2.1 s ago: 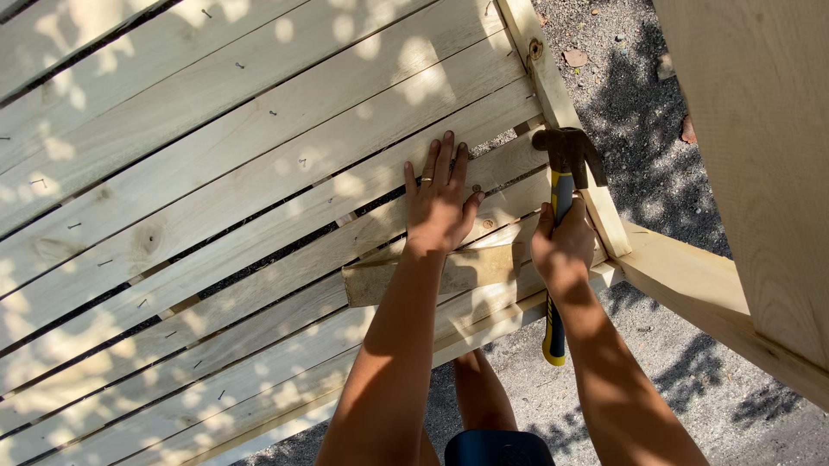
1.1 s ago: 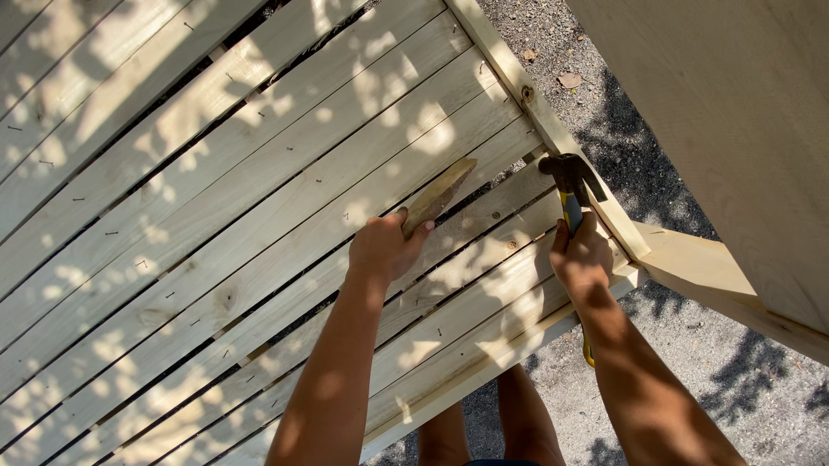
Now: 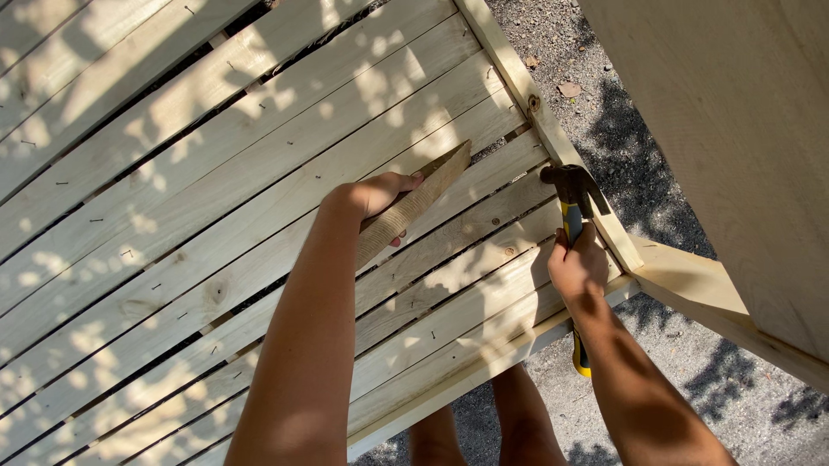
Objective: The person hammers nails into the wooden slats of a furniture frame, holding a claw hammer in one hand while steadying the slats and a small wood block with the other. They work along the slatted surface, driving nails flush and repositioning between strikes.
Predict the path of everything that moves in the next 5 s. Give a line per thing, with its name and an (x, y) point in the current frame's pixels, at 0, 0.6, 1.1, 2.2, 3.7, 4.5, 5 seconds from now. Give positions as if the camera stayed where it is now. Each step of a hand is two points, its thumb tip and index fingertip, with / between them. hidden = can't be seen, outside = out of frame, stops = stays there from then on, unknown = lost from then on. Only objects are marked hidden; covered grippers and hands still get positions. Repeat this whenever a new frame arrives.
claw hammer with yellow and black handle: (574, 230) (569, 234) (578, 227) (560, 230) (578, 257) (573, 193) (603, 184)
wedge-shaped wood block: (404, 211) (414, 209) (426, 220) (435, 214) (418, 217) stops
left hand: (421, 178)/(411, 209) (433, 199)/(407, 229) (454, 213)/(426, 233) (464, 211)/(432, 232) (450, 212)/(420, 246) stops
right hand: (560, 234)/(579, 233) (556, 235)/(576, 235) (563, 231)/(581, 224) (544, 231)/(563, 237) (565, 257)/(575, 259) (562, 194)/(575, 197) (578, 194)/(583, 204)

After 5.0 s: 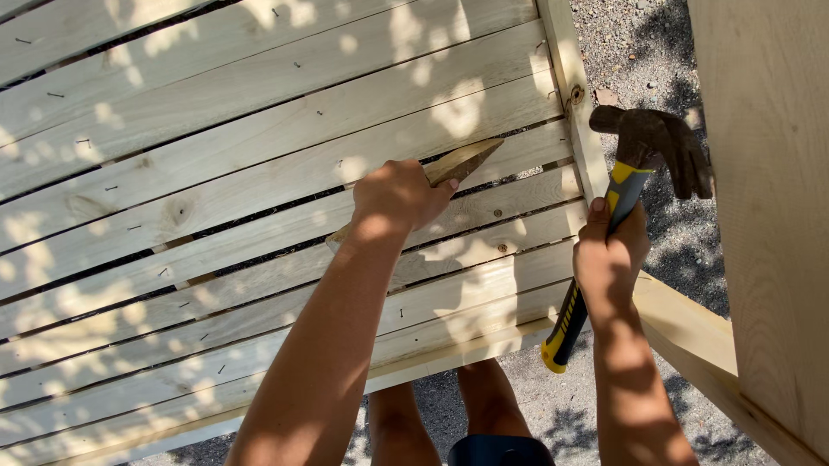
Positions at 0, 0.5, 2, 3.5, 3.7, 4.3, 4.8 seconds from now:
claw hammer with yellow and black handle: (619, 202) (626, 207) (563, 202) (559, 203) (560, 203) (570, 203) (575, 197)
wedge-shaped wood block: (417, 185) (420, 187) (424, 216) (374, 144) (367, 149) (389, 160) (394, 245)
left hand: (458, 184)/(417, 216) (458, 186)/(419, 210) (453, 214)/(418, 222) (421, 142)/(383, 168) (416, 143)/(378, 171) (428, 155)/(393, 161) (410, 270)/(385, 230)
right hand: (591, 206)/(592, 217) (599, 213)/(607, 218) (549, 196)/(562, 200) (542, 201)/(557, 212) (545, 200)/(558, 210) (554, 199)/(571, 204) (561, 195)/(580, 200)

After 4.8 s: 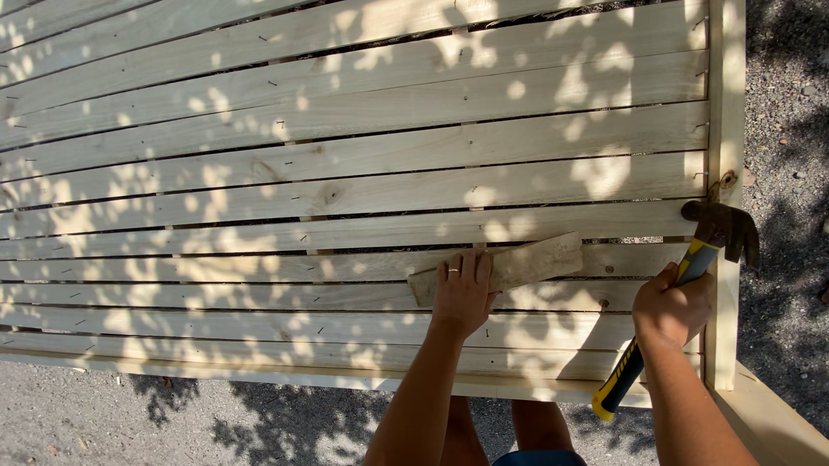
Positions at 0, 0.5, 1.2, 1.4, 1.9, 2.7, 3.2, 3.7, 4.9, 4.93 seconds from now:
claw hammer with yellow and black handle: (686, 272) (686, 274) (673, 282) (674, 284) (674, 286) (763, 262) (724, 301) (696, 249) stops
left hand: (498, 294)/(485, 252) (532, 209)/(517, 163) (562, 207)/(552, 149) (563, 206)/(560, 150) (562, 209)/(565, 152) (565, 207)/(566, 142) stops
right hand: (672, 266)/(690, 276) (668, 270)/(685, 278) (658, 275)/(670, 281) (659, 274)/(672, 281) (658, 279)/(667, 287) (728, 257)/(735, 266) (702, 292)/(705, 301) (675, 250)/(689, 256) (687, 247)/(692, 261) (689, 245)/(694, 259)

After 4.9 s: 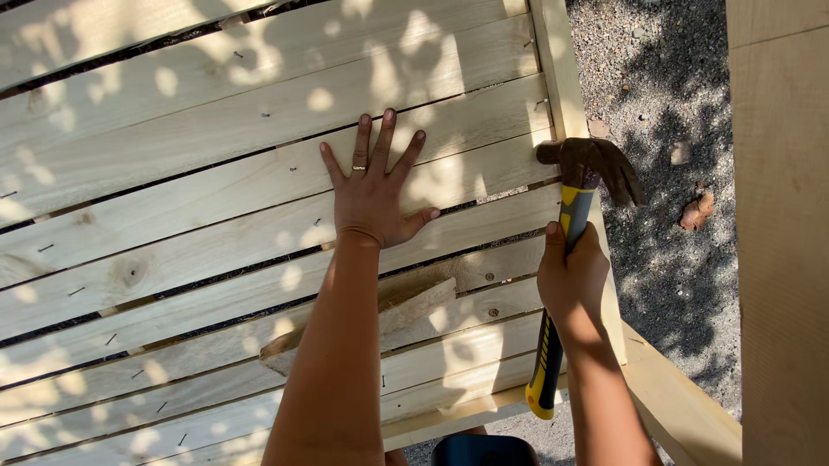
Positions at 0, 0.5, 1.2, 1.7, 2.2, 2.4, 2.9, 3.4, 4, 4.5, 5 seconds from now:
claw hammer with yellow and black handle: (573, 228) (606, 234) (550, 212) (547, 310) outside outside (703, 453) (692, 433) (611, 408) (649, 372) (660, 355)
left hand: (435, 214)/(420, 132) (438, 214)/(421, 132) (437, 203)/(418, 132) (389, 309)/(368, 237) (515, 377)/(528, 299) (527, 423)/(548, 348) outside/(549, 417) outside/(636, 452) (786, 433)/outside outside/(818, 344) outside
right hand: (560, 228)/(567, 240) (565, 225)/(575, 238) (534, 208)/(553, 215) (516, 305)/(512, 308) outside outside (702, 435)/(719, 438) (677, 421)/(714, 419) (600, 386)/(659, 375) (605, 375)/(667, 382) (635, 338)/(637, 348)

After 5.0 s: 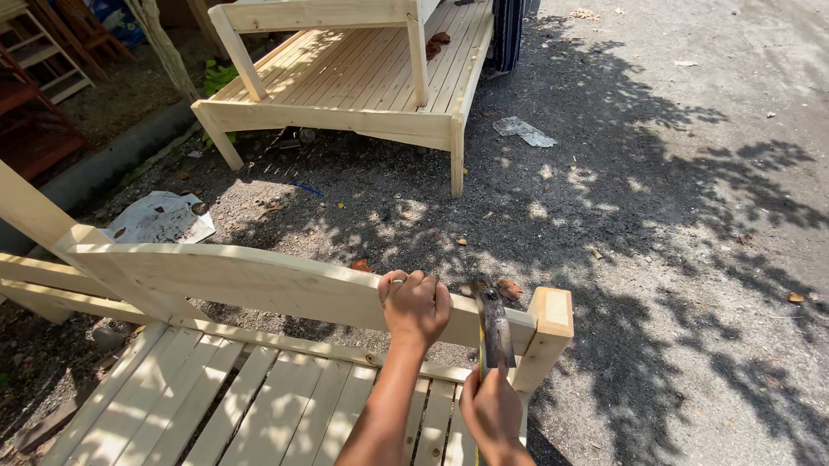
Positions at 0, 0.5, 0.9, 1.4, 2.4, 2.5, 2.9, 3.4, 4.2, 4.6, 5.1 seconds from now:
claw hammer with yellow and black handle: (492, 360) (502, 350) (515, 350) (426, 400) (423, 398) (422, 401) (396, 391) (409, 392) (420, 385) stops
left hand: (440, 283)/(434, 293) (452, 274)/(447, 282) (439, 297)/(446, 279) (338, 440)/(323, 417) (337, 444)/(324, 416) (336, 444)/(323, 415) (333, 450)/(321, 424) (341, 451)/(328, 425) outside outside outside
right hand: (473, 370)/(489, 370) (487, 361)/(511, 346) (498, 342)/(520, 340) (422, 415)/(429, 400) (418, 413)/(431, 411) (416, 414)/(429, 411) (394, 402)/(402, 388) (407, 406)/(418, 390) (410, 393)/(422, 379) (407, 390)/(417, 372) (412, 389)/(420, 370)

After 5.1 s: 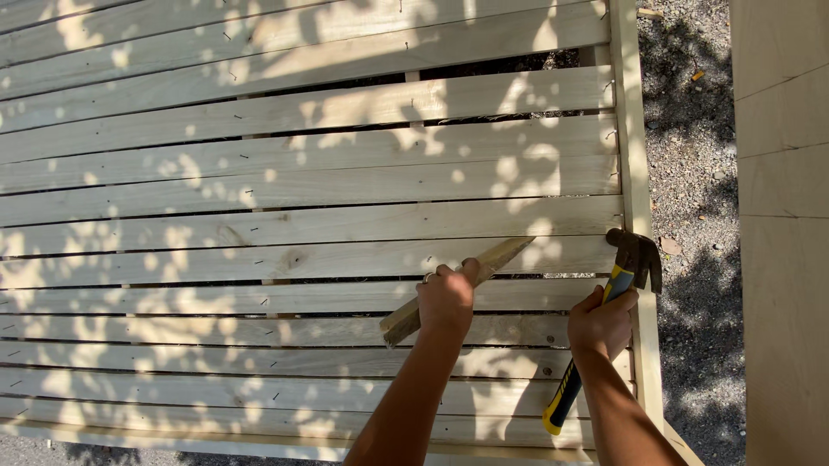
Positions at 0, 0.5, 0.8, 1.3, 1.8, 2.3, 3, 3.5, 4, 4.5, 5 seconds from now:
claw hammer with yellow and black handle: (613, 295) (609, 303) (608, 305) (601, 313) (615, 319) (598, 331) (617, 361) (643, 288) (642, 282) (647, 275) (658, 280)
wedge-shaped wood block: (453, 287) (448, 266) (476, 298) (466, 262) (467, 271) (473, 268) (460, 272) (467, 273) stops
left hand: (459, 294)/(464, 267) (461, 280)/(469, 248) (478, 284)/(480, 260) (468, 278)/(478, 240) (478, 273)/(486, 245) (478, 267)/(487, 239) (466, 274)/(475, 244) (475, 267)/(481, 241) (467, 278)/(480, 243) (466, 274)/(480, 239) (472, 279)/(478, 248)
right hand: (596, 289)/(624, 293) (594, 294)/(614, 306) (596, 293)/(609, 303) (585, 308)/(596, 315) (597, 319)/(616, 326) (582, 323)/(603, 323) (601, 356)/(611, 360) (625, 287)/(639, 290) (624, 280)/(635, 279) (629, 274)/(645, 275) (633, 279)/(647, 273)

